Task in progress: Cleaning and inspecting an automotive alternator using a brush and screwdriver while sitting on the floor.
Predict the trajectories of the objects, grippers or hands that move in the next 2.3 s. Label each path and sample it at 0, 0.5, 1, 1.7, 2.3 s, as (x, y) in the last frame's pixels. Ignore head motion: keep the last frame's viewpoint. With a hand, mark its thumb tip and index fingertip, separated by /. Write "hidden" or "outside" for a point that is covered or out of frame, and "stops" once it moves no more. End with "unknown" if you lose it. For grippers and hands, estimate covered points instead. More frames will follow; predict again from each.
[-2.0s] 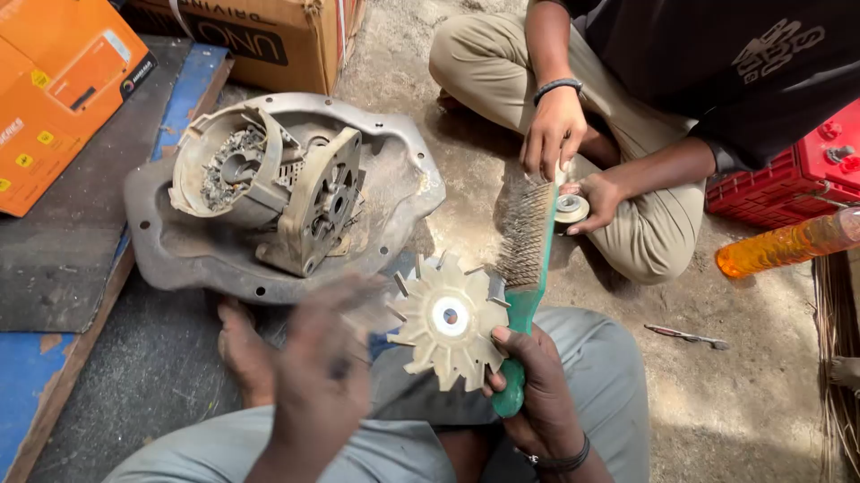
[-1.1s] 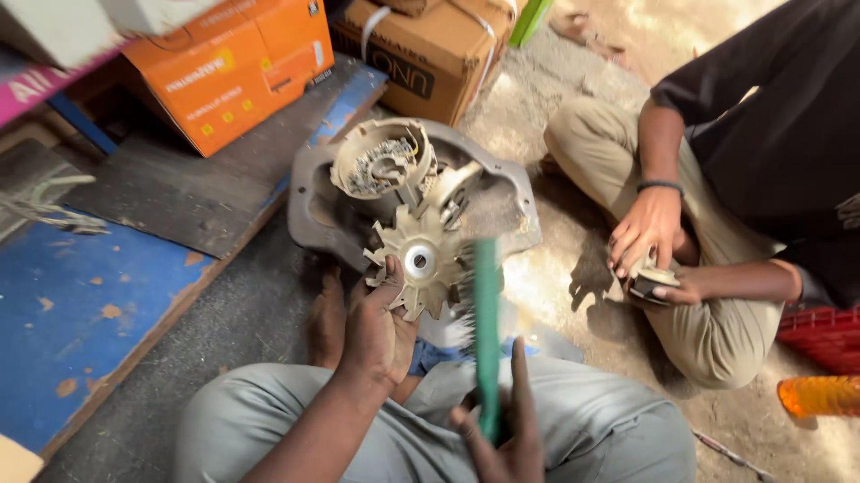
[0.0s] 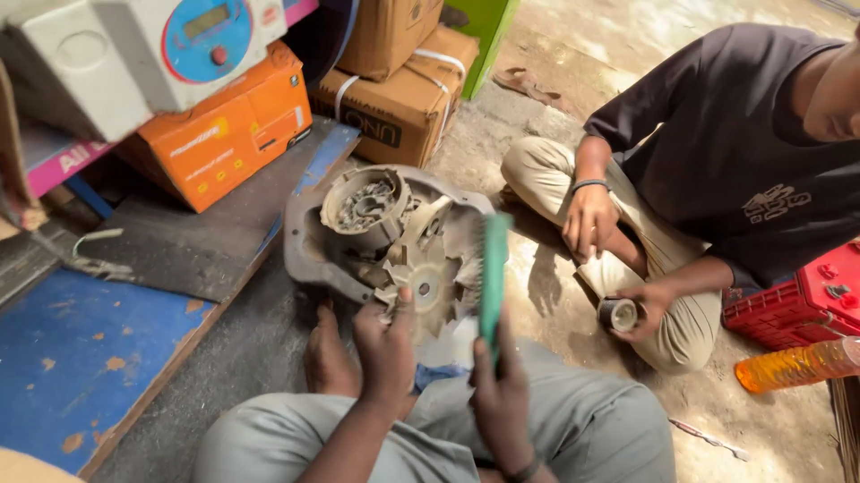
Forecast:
metal alternator fan: (425, 288) (417, 312) (404, 307) (387, 301) (364, 302)
green wire brush: (493, 288) (526, 348) (564, 418) (519, 321) (440, 374)
left hand: (405, 295)/(411, 311) (391, 299)/(400, 293) (381, 299)/(391, 302) (369, 290)/(370, 285) (334, 287)/(352, 278)
right hand: (480, 349)/(506, 310) (514, 390)/(551, 346) (479, 461)/(501, 434) (498, 368)/(527, 330) (447, 394)/(429, 407)

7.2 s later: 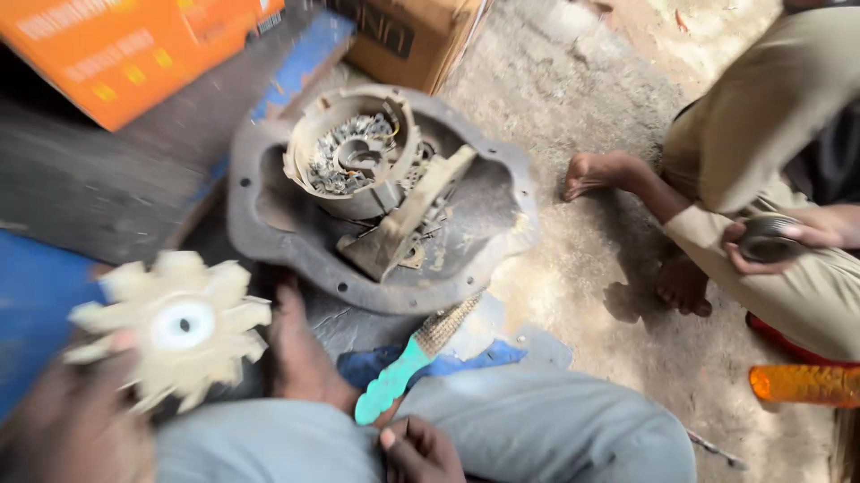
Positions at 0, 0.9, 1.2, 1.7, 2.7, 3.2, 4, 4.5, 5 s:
metal alternator fan: hidden (314, 396) (301, 400) (296, 384) (447, 303) stops
red and white toothbrush: (716, 451) (716, 451) (716, 451) (716, 451) (716, 451) (652, 423) (540, 375) (474, 286) (448, 272)
round alternator housing: (353, 156) (353, 156) (353, 156) (353, 156) (361, 127) (364, 112) (263, 37) (415, 141) (379, 133)

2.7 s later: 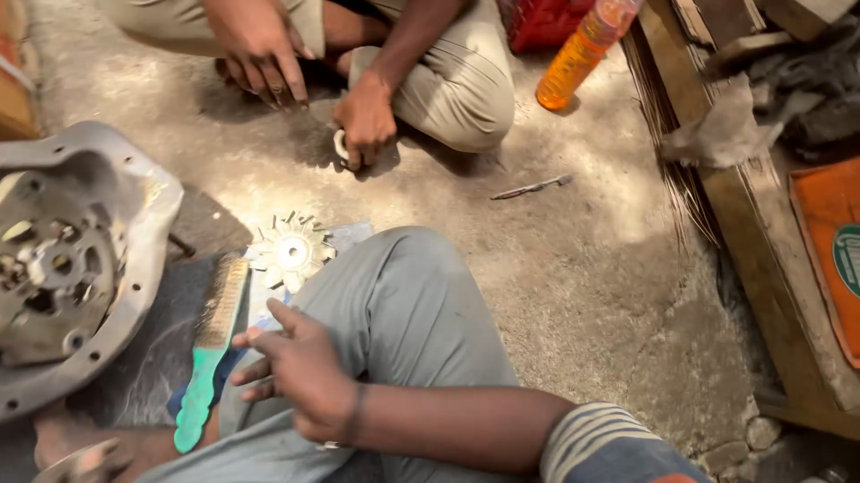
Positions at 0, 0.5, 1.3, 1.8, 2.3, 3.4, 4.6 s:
red and white toothbrush: (532, 188) (450, 228) (263, 319) (68, 338) (40, 347) (11, 391) outside
left hand: (115, 441)/(98, 433) (38, 345)/outside outside outside outside (19, 371)/outside (35, 412)/outside
right hand: (268, 319)/(279, 295) (518, 242)/(529, 232) (349, 324)/(332, 301) (192, 303)/(187, 283) (171, 314)/(174, 302) (130, 359)/(161, 368) (81, 294)/(84, 284)

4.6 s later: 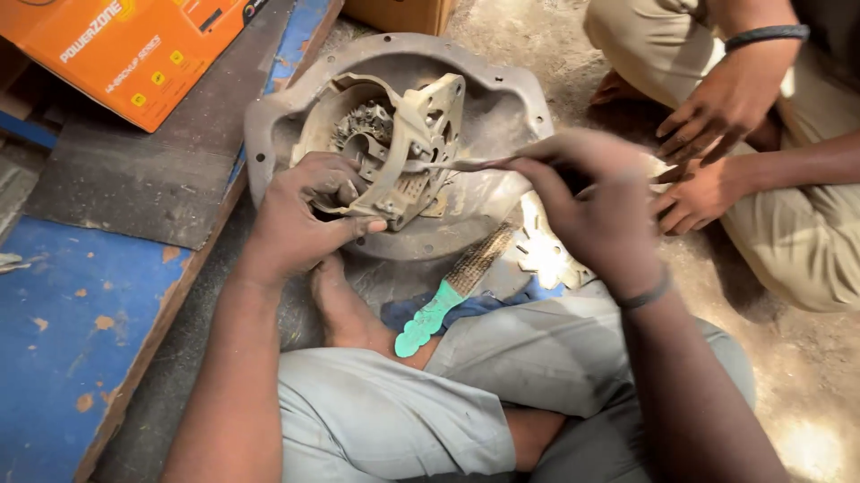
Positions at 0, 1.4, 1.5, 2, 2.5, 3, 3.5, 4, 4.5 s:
red and white toothbrush: (477, 165) (445, 215) (459, 207) (465, 205) (459, 215) (465, 217) (460, 217) (471, 193) (450, 190)
left hand: (381, 233)/(358, 201) (365, 221)/(352, 201) (368, 226)/(346, 209) (367, 227)/(343, 208) (368, 232)/(343, 202) (380, 224)/(350, 197) (375, 221)/(344, 197) (382, 215)/(350, 194) (384, 219)/(353, 204)
right hand: (511, 173)/(518, 166) (481, 228)/(492, 227) (481, 234)/(490, 234) (473, 235)/(478, 231) (473, 236)/(484, 238) (489, 241)/(497, 235) (478, 244)/(492, 237) (481, 224)/(493, 221) (463, 218)/(480, 219)

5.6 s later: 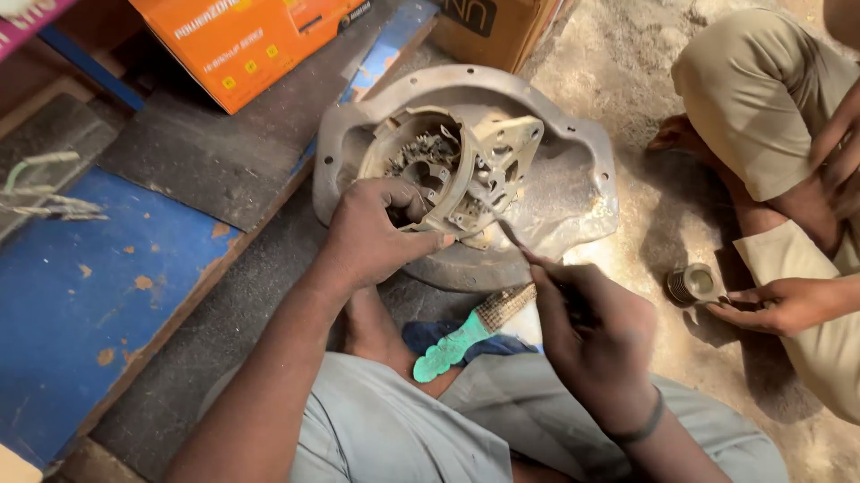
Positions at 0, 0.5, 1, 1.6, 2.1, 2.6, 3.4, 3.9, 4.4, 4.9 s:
red and white toothbrush: (517, 243) (626, 276) (599, 305) (542, 252) (555, 265) (549, 253) (558, 230) (555, 225) (560, 234) (561, 231)
round alternator housing: (425, 174) (423, 179) (428, 171) (420, 186) (427, 205) (432, 191) stops
left hand: (445, 243)/(419, 217) (442, 248)/(415, 222) (447, 243)/(424, 211) (459, 263)/(428, 253) (443, 281)/(429, 293) (433, 264)/(415, 195) (439, 267)/(399, 117) (442, 267)/(400, 118) (440, 265)/(398, 117) (441, 263)/(396, 125)
right hand: (533, 270)/(542, 271) (661, 270)/(667, 267) (726, 295)/(725, 292) (566, 255)/(565, 261) (571, 266)/(572, 261) (557, 264)/(570, 255) (574, 242)/(570, 236) (565, 246)/(566, 236) (573, 249)/(568, 241) (586, 229)/(580, 241)

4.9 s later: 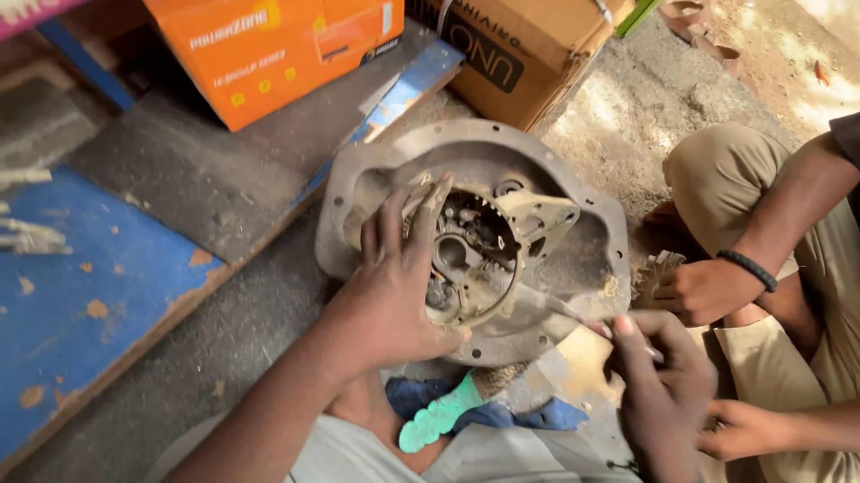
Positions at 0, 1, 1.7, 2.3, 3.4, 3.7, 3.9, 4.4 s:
red and white toothbrush: (585, 319) (536, 339) (574, 320) (609, 311) (571, 301) (583, 308) (565, 313) (599, 296)
round alternator housing: (454, 255) (462, 261) (471, 250) (476, 251) (481, 255) (466, 266) (459, 271) (467, 263)
left hand: (455, 341)/(430, 183) (458, 349)/(435, 182) (460, 330)/(446, 174) (467, 328)/(458, 169) (491, 333)/(474, 177) (447, 218)/(438, 195) (426, 215)/(411, 191) (422, 229)/(404, 202)
right hand: (613, 324)/(602, 333) (570, 356)/(582, 354) (606, 334)/(614, 346) (633, 320)/(632, 327) (608, 310)/(600, 308) (611, 316)/(607, 313) (595, 327)/(594, 322) (630, 310)/(633, 321)

